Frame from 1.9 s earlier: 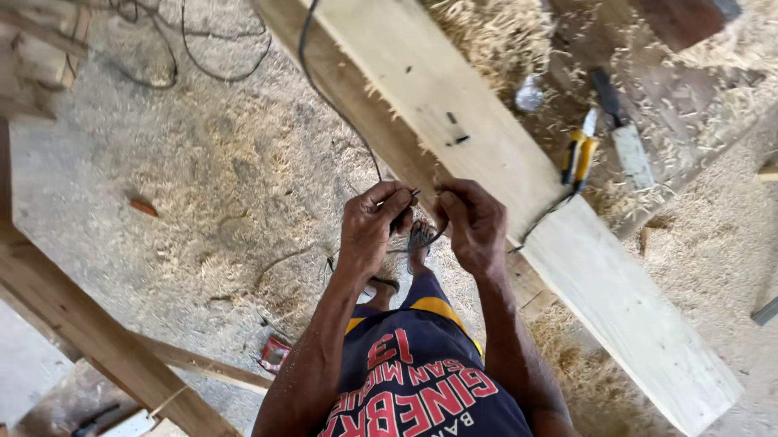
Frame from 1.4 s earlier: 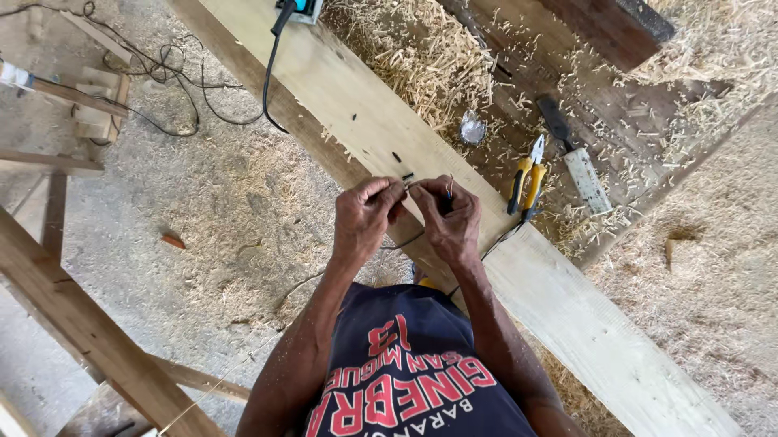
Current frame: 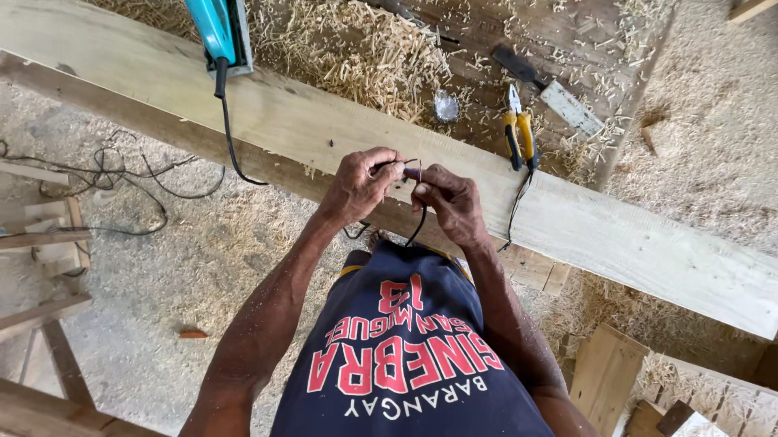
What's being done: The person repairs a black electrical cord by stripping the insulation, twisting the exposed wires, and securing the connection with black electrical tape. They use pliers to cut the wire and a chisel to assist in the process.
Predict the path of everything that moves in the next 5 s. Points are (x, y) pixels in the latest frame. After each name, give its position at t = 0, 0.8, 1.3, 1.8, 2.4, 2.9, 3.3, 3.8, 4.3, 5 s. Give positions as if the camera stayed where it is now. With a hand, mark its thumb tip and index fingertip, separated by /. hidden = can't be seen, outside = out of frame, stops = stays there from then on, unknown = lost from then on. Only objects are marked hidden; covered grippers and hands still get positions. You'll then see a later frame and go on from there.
black electrical cord: (411, 177) (415, 190) (413, 201) (412, 199) (417, 195) (384, 208) (390, 222) (405, 213) (407, 209) (409, 207)
white-handled chisel: (551, 92) (551, 92) (551, 92) (551, 92) (551, 92) (552, 94) (581, 113) (504, 119) (433, 126) (421, 142)
left hand: (400, 167)/(402, 163) (409, 181)/(413, 176) (413, 181)/(410, 177) (414, 180)/(415, 175) (422, 178)/(421, 176) (395, 197)/(394, 197) (400, 209)/(399, 212) (409, 200)/(405, 201) (410, 196)/(407, 197) (415, 197)/(408, 199)
right hand: (419, 185)/(409, 175) (421, 187)/(415, 185) (426, 188)/(425, 184) (426, 180)/(424, 176) (442, 185)/(438, 184) (574, 135)/(587, 117) (654, 126)/(654, 121) (476, 131)/(484, 128) (406, 139)/(425, 135) (400, 156)/(414, 152)

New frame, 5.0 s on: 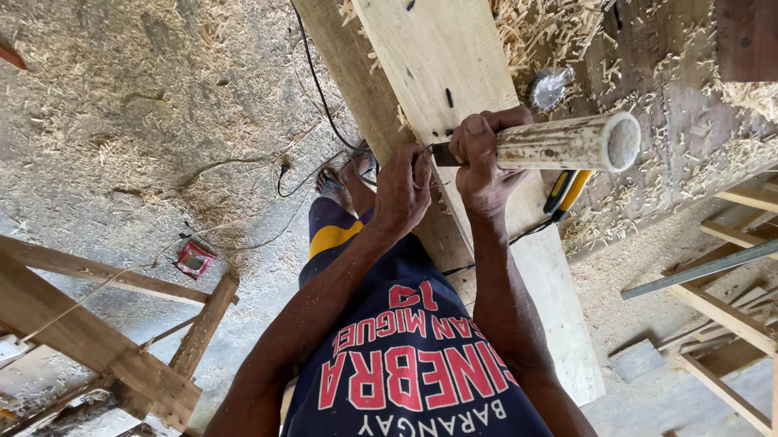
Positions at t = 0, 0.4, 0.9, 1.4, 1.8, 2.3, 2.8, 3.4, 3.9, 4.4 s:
black electrical cord: (416, 163) (414, 164) (403, 154) (378, 178) (421, 161) (455, 177) (466, 176) (459, 173) (448, 184) (454, 176)
white-handled chisel: (535, 146) (520, 149) (514, 176) (525, 179) (652, 110) (644, 152) stops
left hand: (430, 158)/(422, 153) (424, 151)/(420, 161) (420, 143)/(421, 160) (392, 165)/(400, 183) (436, 146)/(438, 143) (469, 149)/(461, 152) (475, 160)/(465, 161) (469, 163)/(463, 166) (462, 172)/(455, 182) (459, 165)/(450, 175)
right hand: (476, 121)/(490, 129) (460, 123)/(477, 130) (457, 140)/(474, 144) (477, 137)/(492, 141) (615, 118)/(647, 114) (490, 187)/(494, 175) (487, 175)/(493, 173) (496, 162)/(488, 160) (482, 174)/(469, 172) (481, 178)/(478, 171)

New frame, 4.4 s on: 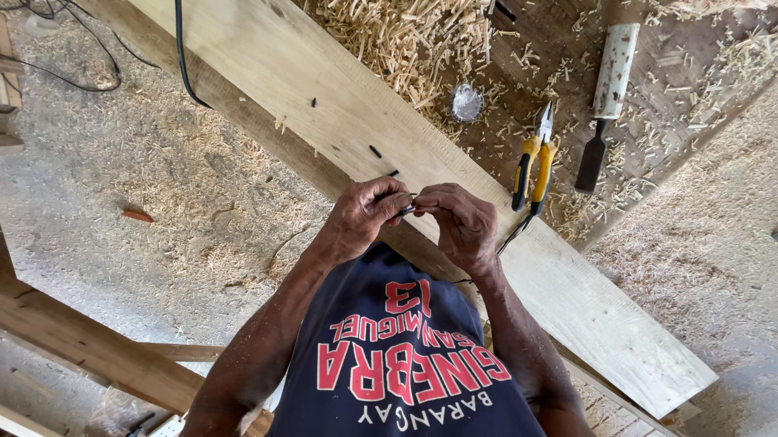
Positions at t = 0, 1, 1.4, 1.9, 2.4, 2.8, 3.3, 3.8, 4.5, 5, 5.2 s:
black electrical cord: (406, 209) (412, 210) (412, 210) (398, 217) (389, 212) stops
left hand: (407, 198)/(410, 207) (416, 200)/(414, 212) (415, 202)/(415, 210) (403, 221)/(398, 216) (403, 214)/(397, 205) (382, 217)/(377, 209) (383, 223)/(378, 208) (383, 214)/(382, 207) (387, 218)/(390, 208) (388, 216)/(391, 206) (395, 227)/(391, 210)
right hand: (426, 203)/(420, 199) (438, 211)/(427, 200) (432, 206)/(428, 201) (416, 214)/(411, 225) (406, 218)/(407, 215) (403, 209)/(399, 222) (405, 203)/(398, 210) (403, 212)/(401, 210) (405, 212)/(398, 202) (407, 211)/(394, 204) (407, 205)/(402, 201)

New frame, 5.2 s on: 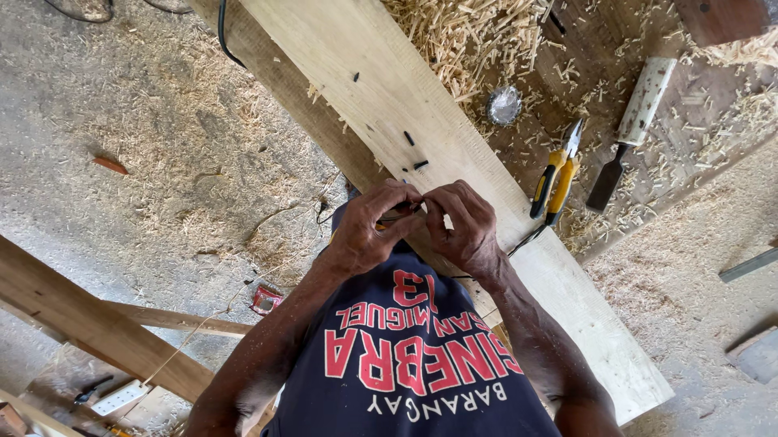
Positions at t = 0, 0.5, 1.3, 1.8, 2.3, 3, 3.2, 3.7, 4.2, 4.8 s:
left hand: (416, 219)/(415, 202) (412, 208)/(409, 192) (410, 210)/(412, 205) (414, 204)/(414, 197) (416, 208)/(416, 204) (412, 209)/(412, 202) (409, 204)/(412, 199) (416, 204)/(416, 193) (416, 205)/(419, 202) (409, 205)/(413, 201)
right hand: (432, 200)/(430, 195) (425, 197)/(423, 210) (433, 203)/(429, 208) (429, 204)/(431, 203) (434, 213)/(431, 203) (425, 206)/(421, 216) (431, 206)/(431, 196) (429, 204)/(425, 210) (434, 213)/(430, 199) (457, 206)/(456, 200)

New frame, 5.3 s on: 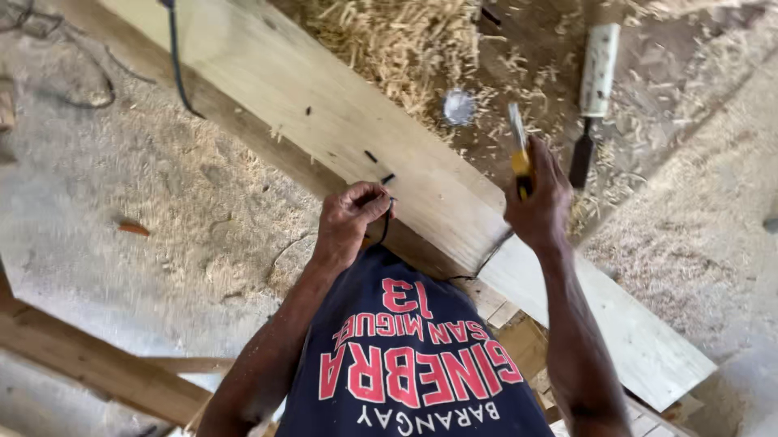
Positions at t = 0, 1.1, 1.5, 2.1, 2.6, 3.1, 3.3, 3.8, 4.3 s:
black electrical cord: (388, 218) (386, 221) (383, 206) (378, 217) (379, 233) (385, 230) (377, 222) (378, 216) (365, 212)
yellow-handled pliers: (521, 158) (453, 193) (448, 230) (428, 236) (420, 198) (413, 206) (416, 202) (440, 191) (427, 242)
left hand: (387, 199)/(391, 195) (396, 197)/(399, 197) (396, 195)/(392, 190) (379, 200)/(379, 193) (379, 213)/(386, 206) (385, 219)/(389, 214) (386, 212)/(387, 206) (384, 212)/(387, 211) (377, 220)/(382, 215)
right hand: (515, 175)/(534, 131) (477, 188)/(466, 156) (448, 248)/(455, 265) (422, 257)/(412, 265) (384, 239)/(386, 223) (398, 225)/(399, 204) (397, 217)/(408, 196) (408, 208)/(413, 202) (409, 255)/(403, 266)

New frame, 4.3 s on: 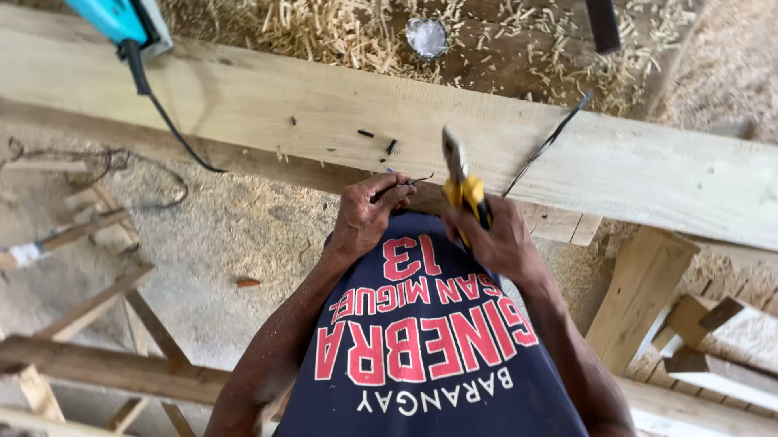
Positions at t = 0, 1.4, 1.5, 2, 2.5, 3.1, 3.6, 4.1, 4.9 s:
black electrical cord: (391, 189) (392, 209) (390, 210) (389, 212) (386, 211) (380, 210) (378, 209) stops
yellow-handled pliers: (464, 191) (411, 253) (410, 251) (404, 255) (403, 256) (403, 254) (401, 253) (406, 264) (432, 213)
left hand: (405, 192)/(410, 184) (392, 211)/(400, 197) (390, 211)/(399, 192) (385, 215)/(396, 197) (387, 215)/(392, 198) (381, 213)/(384, 195) (379, 213)/(383, 195) (367, 209)/(379, 186) (365, 200)/(370, 167)
right hand: (451, 212)/(452, 226) (411, 274)/(402, 268) (409, 274)/(399, 265) (400, 272)/(406, 276) (396, 277)/(398, 282) (398, 276)/(401, 283) (393, 275)/(398, 277) (401, 290)/(399, 298) (456, 231)/(435, 189)

